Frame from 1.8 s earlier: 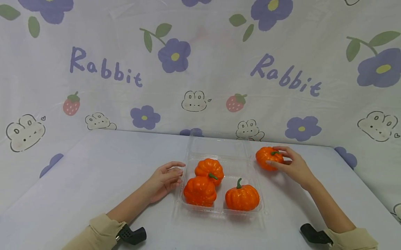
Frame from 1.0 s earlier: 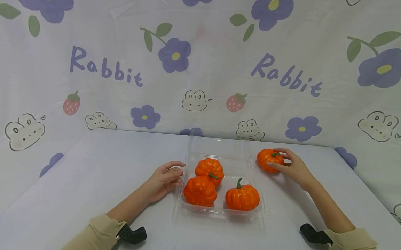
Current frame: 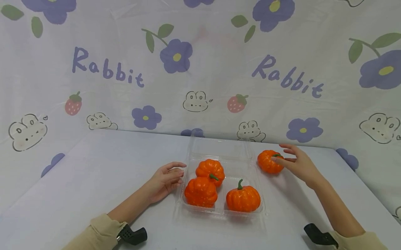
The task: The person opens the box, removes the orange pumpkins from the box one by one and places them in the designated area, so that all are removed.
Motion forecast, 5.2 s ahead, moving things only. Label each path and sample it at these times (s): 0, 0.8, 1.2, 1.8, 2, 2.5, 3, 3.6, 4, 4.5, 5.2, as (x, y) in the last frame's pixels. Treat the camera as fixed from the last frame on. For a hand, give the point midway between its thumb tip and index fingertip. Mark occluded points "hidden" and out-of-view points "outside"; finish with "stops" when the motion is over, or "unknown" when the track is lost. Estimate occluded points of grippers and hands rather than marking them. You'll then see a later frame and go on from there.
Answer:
small orange pumpkin: (243, 199) (243, 199) (243, 199) (243, 199) (243, 199) (243, 199) (243, 199) (238, 193) stops
right hand: (273, 149) (270, 143) (261, 148) (250, 162) (248, 167) (242, 174) (242, 177) (242, 175) (239, 177) (235, 182) (234, 182)

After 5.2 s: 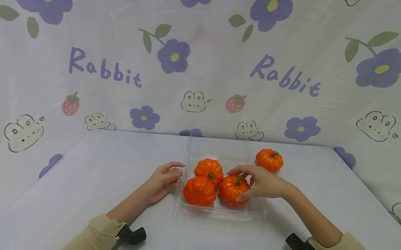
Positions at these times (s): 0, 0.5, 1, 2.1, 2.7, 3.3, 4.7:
small orange pumpkin: (235, 190) (238, 187) (242, 182) (254, 173) (264, 168) (270, 165) (288, 161)
right hand: (233, 181) (236, 178) (240, 173) (252, 165) (261, 160) (266, 157) (283, 153)

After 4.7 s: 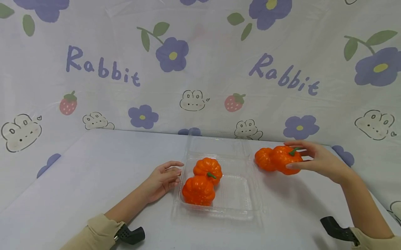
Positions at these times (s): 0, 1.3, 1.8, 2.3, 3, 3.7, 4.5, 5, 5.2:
small orange pumpkin: (286, 160) (299, 159) (302, 160) (300, 162) (298, 164) stops
right hand: (282, 152) (293, 150) (297, 151) (297, 154) (294, 156) (294, 155) (296, 153) (297, 150) (294, 148)

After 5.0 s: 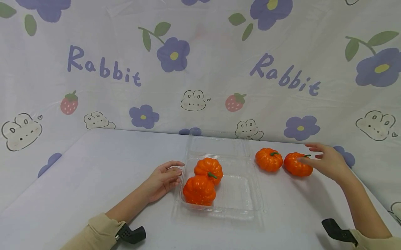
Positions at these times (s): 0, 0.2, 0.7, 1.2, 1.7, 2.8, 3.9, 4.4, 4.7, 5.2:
right hand: (297, 150) (295, 149) (282, 143) (268, 144) (254, 150) (230, 164) (214, 165) (213, 165) (213, 165) (217, 165)

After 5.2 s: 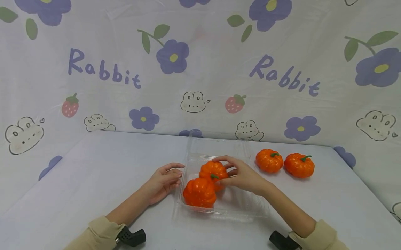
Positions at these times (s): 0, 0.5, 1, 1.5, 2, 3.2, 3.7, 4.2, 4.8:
small orange pumpkin: (214, 176) (219, 175) (224, 177) (229, 177) (232, 176) (245, 175) (254, 176) (263, 177) (272, 178)
right hand: (217, 167) (221, 166) (226, 167) (230, 166) (233, 166) (247, 165) (256, 165) (263, 166) (272, 168)

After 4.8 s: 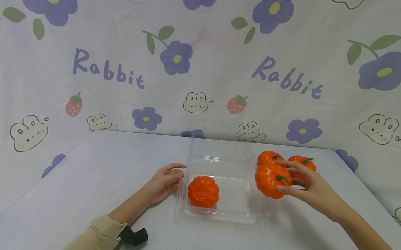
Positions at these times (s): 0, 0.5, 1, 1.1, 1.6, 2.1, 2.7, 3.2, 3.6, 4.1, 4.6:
small orange pumpkin: (273, 180) (276, 180) (280, 179) (281, 179) (281, 180) (281, 185) (281, 189) stops
right hand: (274, 169) (277, 169) (281, 168) (281, 169) (282, 169) (281, 173) (281, 177) stops

